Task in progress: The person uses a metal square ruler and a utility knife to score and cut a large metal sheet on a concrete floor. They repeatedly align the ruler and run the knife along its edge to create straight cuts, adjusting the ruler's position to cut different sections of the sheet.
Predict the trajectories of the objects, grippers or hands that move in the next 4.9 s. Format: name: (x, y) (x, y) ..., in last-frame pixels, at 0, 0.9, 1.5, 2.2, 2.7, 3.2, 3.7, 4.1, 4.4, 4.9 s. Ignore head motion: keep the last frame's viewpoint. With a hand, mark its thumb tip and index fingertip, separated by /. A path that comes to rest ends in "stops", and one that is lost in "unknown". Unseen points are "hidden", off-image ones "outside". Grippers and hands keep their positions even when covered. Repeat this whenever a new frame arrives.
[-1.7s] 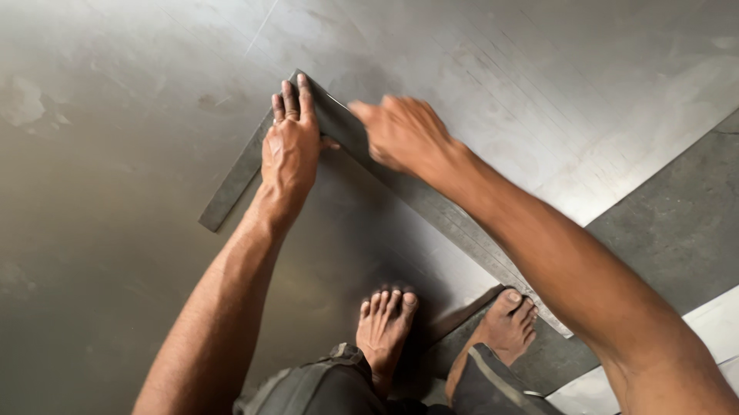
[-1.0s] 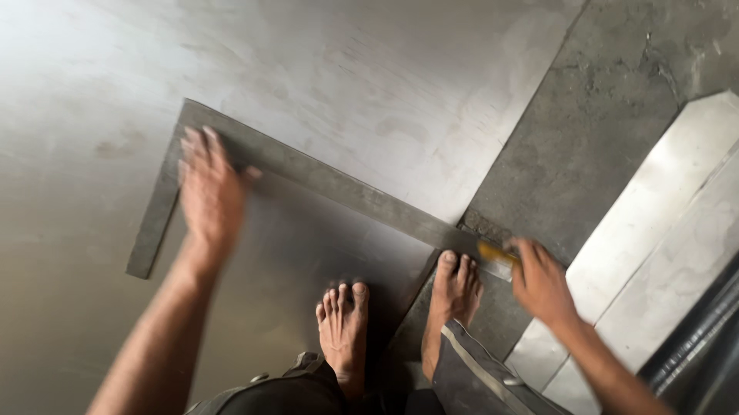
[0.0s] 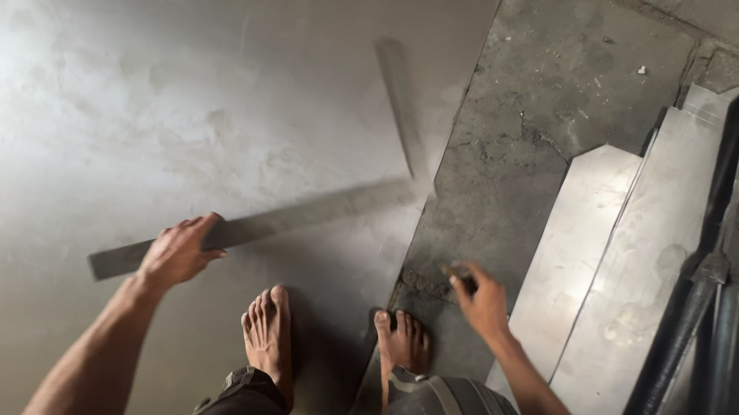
L-shaped metal square ruler: (289, 217) (345, 180) (339, 180) (337, 180) (336, 178) (286, 157) (291, 159) (283, 157) (292, 161) (281, 157)
yellow utility knife: (460, 276) (476, 227) (471, 257) (413, 236) (408, 262) (428, 201) (433, 198) (424, 300) (330, 199) (333, 181)
left hand: (226, 254)/(216, 218) (257, 171)/(269, 139) (261, 171)/(271, 139) (259, 170)/(268, 140) (259, 168)/(268, 135) (201, 148)/(200, 120) (201, 149)/(197, 121) (206, 143)/(203, 124) (215, 150)/(214, 126) (211, 151)/(207, 132)
right hand: (452, 276)/(456, 263) (453, 225)/(479, 225) (461, 256)/(473, 239) (401, 234)/(414, 224) (395, 250)/(396, 257) (411, 203)/(421, 201) (422, 196)/(433, 187) (428, 315)/(413, 294) (324, 200)/(323, 185) (337, 163)/(340, 149)

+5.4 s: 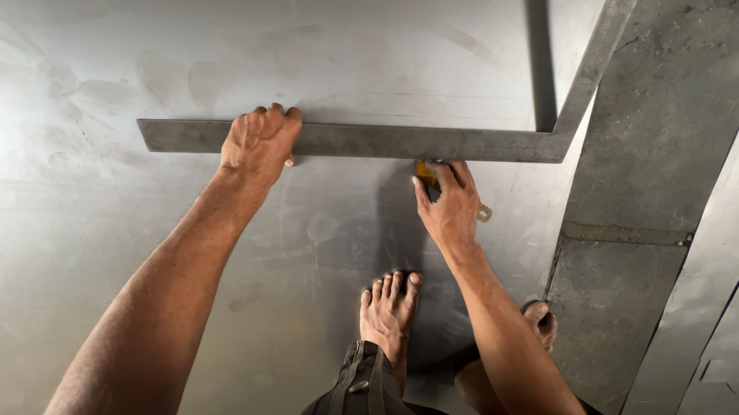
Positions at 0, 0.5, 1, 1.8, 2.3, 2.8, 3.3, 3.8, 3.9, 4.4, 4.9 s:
L-shaped metal square ruler: (387, 142) (377, 142) (380, 140) (382, 141) (381, 142) (383, 143) (399, 198) (429, 220) (430, 222) (412, 218) (413, 216)
yellow utility knife: (436, 181) (434, 181) (427, 244) (426, 184) (416, 181) (438, 267) (624, 233) (600, 222) (600, 224) (568, 271) (550, 261)
left hand: (284, 159)/(272, 140) (285, 160)/(269, 142) (288, 161)/(275, 137) (284, 156)/(277, 136) (284, 159)/(277, 138) (287, 159)/(284, 129) (334, 224)/(326, 191) (341, 243)/(323, 206) (342, 243)/(320, 213) (338, 245)/(312, 218) (339, 245)/(312, 219)
right hand: (416, 181)/(428, 167) (410, 182)/(423, 167) (399, 240)/(407, 236) (406, 183)/(418, 168) (393, 182)/(405, 168) (415, 300)/(417, 299) (594, 232)/(620, 202) (579, 228)/(599, 215) (581, 228)/(600, 215) (554, 268)/(560, 248) (532, 256)/(550, 245)

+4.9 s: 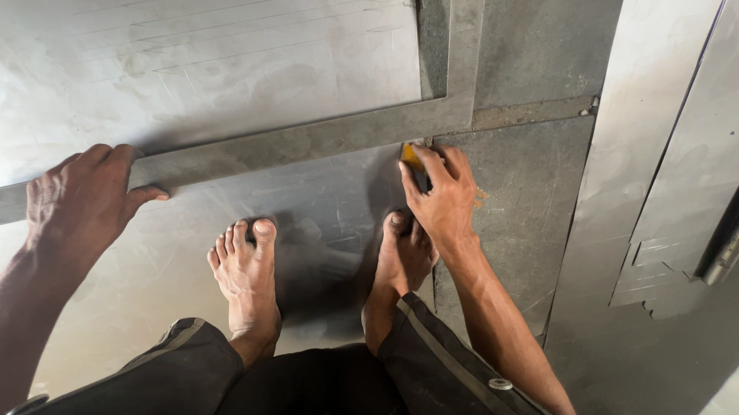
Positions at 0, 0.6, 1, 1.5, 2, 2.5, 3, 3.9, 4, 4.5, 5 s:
L-shaped metal square ruler: (271, 146) (273, 147) (243, 150) (200, 163) (184, 169) (188, 166) (200, 160) (196, 161) (197, 164) stops
yellow utility knife: (423, 167) (449, 190) (475, 94) (421, 102) (362, 150) (278, 167) (270, 205) (307, 222) (287, 245) (263, 194) (249, 198)
left hand: (165, 200)/(118, 177) (166, 198)/(124, 170) (133, 203)/(98, 165) (102, 210)/(62, 173) (106, 209)/(69, 169) (103, 211)/(71, 186) (112, 207)/(74, 186) (107, 209)/(73, 186) (106, 207)/(73, 183) (106, 210)/(78, 178) (107, 210)/(77, 178)
right hand: (403, 165)/(417, 147) (411, 206)/(421, 209) (443, 102)/(460, 75) (402, 113)/(413, 103) (353, 154)/(343, 124) (267, 142)/(256, 125) (253, 205)/(247, 182) (263, 241)/(279, 240) (249, 249)/(260, 236) (241, 192)/(252, 174) (229, 200)/(238, 184)

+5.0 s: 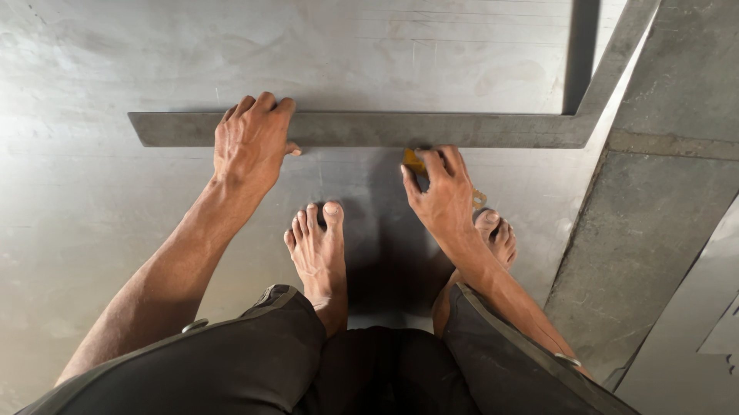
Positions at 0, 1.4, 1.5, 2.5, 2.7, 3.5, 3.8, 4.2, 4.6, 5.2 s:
L-shaped metal square ruler: (390, 129) (397, 177) (380, 177) (385, 175) (383, 177) stops
yellow utility knife: (425, 171) (573, 196) (561, 206) (558, 208) (557, 209) (573, 210) (570, 206) (584, 182) (589, 201) (585, 197)
left hand: (294, 154)/(282, 119) (286, 199)/(308, 155) (288, 194)/(311, 150) (294, 196)/(320, 150) (293, 196)/(318, 152) (295, 198)/(325, 150) (296, 197)/(322, 152) (297, 196)/(329, 149) stops
right hand: (404, 169)/(419, 156) (561, 191)/(574, 182) (556, 199)/(570, 182) (547, 205)/(567, 183) (547, 205)/(567, 182) (574, 232)/(579, 215) (570, 221)/(577, 201) (587, 184)/(592, 164) (585, 209)/(595, 182) (589, 209)/(590, 188)

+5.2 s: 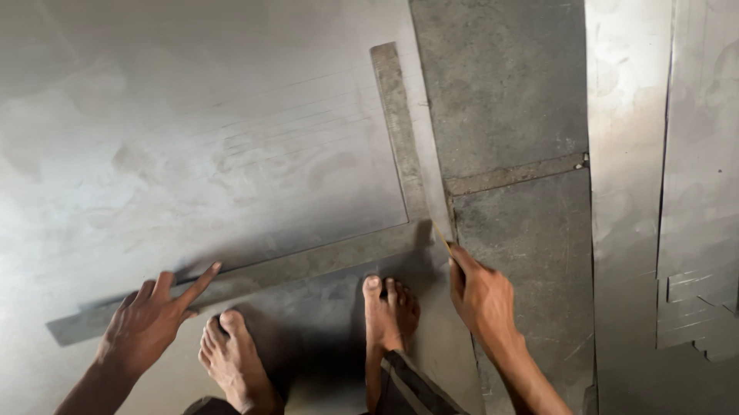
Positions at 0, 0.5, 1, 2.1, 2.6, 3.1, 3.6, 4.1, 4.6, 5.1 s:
L-shaped metal square ruler: (277, 272) (187, 300) (160, 308) (164, 310) (161, 312) (160, 315) (146, 316) (156, 310) (153, 313) (151, 314)
yellow utility knife: (447, 244) (573, 248) (392, 262) (313, 285) (305, 273) (302, 265) (361, 262) (345, 268) (301, 291) (297, 294)
left hand: (194, 316)/(217, 264) (91, 350)/(109, 301) (65, 359)/(78, 311) (62, 353)/(86, 306) (41, 348)/(79, 306) (44, 352)/(83, 306) (47, 361)/(64, 313) (42, 360)/(66, 311) (26, 355)/(66, 311) (19, 355)/(65, 313)
right hand: (452, 255)/(450, 235) (580, 280)/(587, 255) (399, 283)/(405, 257) (318, 305)/(319, 284) (309, 287)/(304, 262) (304, 274)/(303, 251) (356, 284)/(368, 264) (342, 289)/(348, 267) (308, 315)/(307, 291) (301, 306)/(303, 278)

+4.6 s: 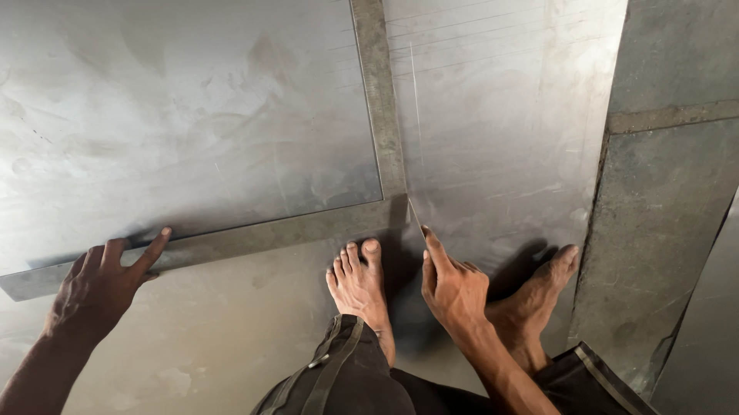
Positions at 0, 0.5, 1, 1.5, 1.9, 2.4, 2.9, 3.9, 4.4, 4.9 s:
L-shaped metal square ruler: (245, 240) (245, 241) (244, 242) (247, 239) (262, 224) (360, 74) (368, 55) (378, 47) stops
yellow utility knife: (421, 227) (423, 230) (425, 230) (431, 235) (695, 210) outside outside (515, 52) (535, 23) (592, 26)
left hand: (130, 273)/(166, 231) (124, 271)/(165, 232) (125, 273)/(166, 234) (129, 270)/(169, 231) (179, 266)/(178, 216) (269, 126)/(248, 73) (263, 112)/(226, 75) (272, 106)/(250, 57) (273, 107)/(255, 51) (273, 107)/(246, 43)
right hand: (429, 252)/(429, 228) (428, 243)/(431, 214) (431, 245)/(430, 218) (438, 250)/(433, 225) (727, 234)/(720, 192) (604, 20)/outside outside (516, 24)/(504, 32) (534, 5)/outside outside

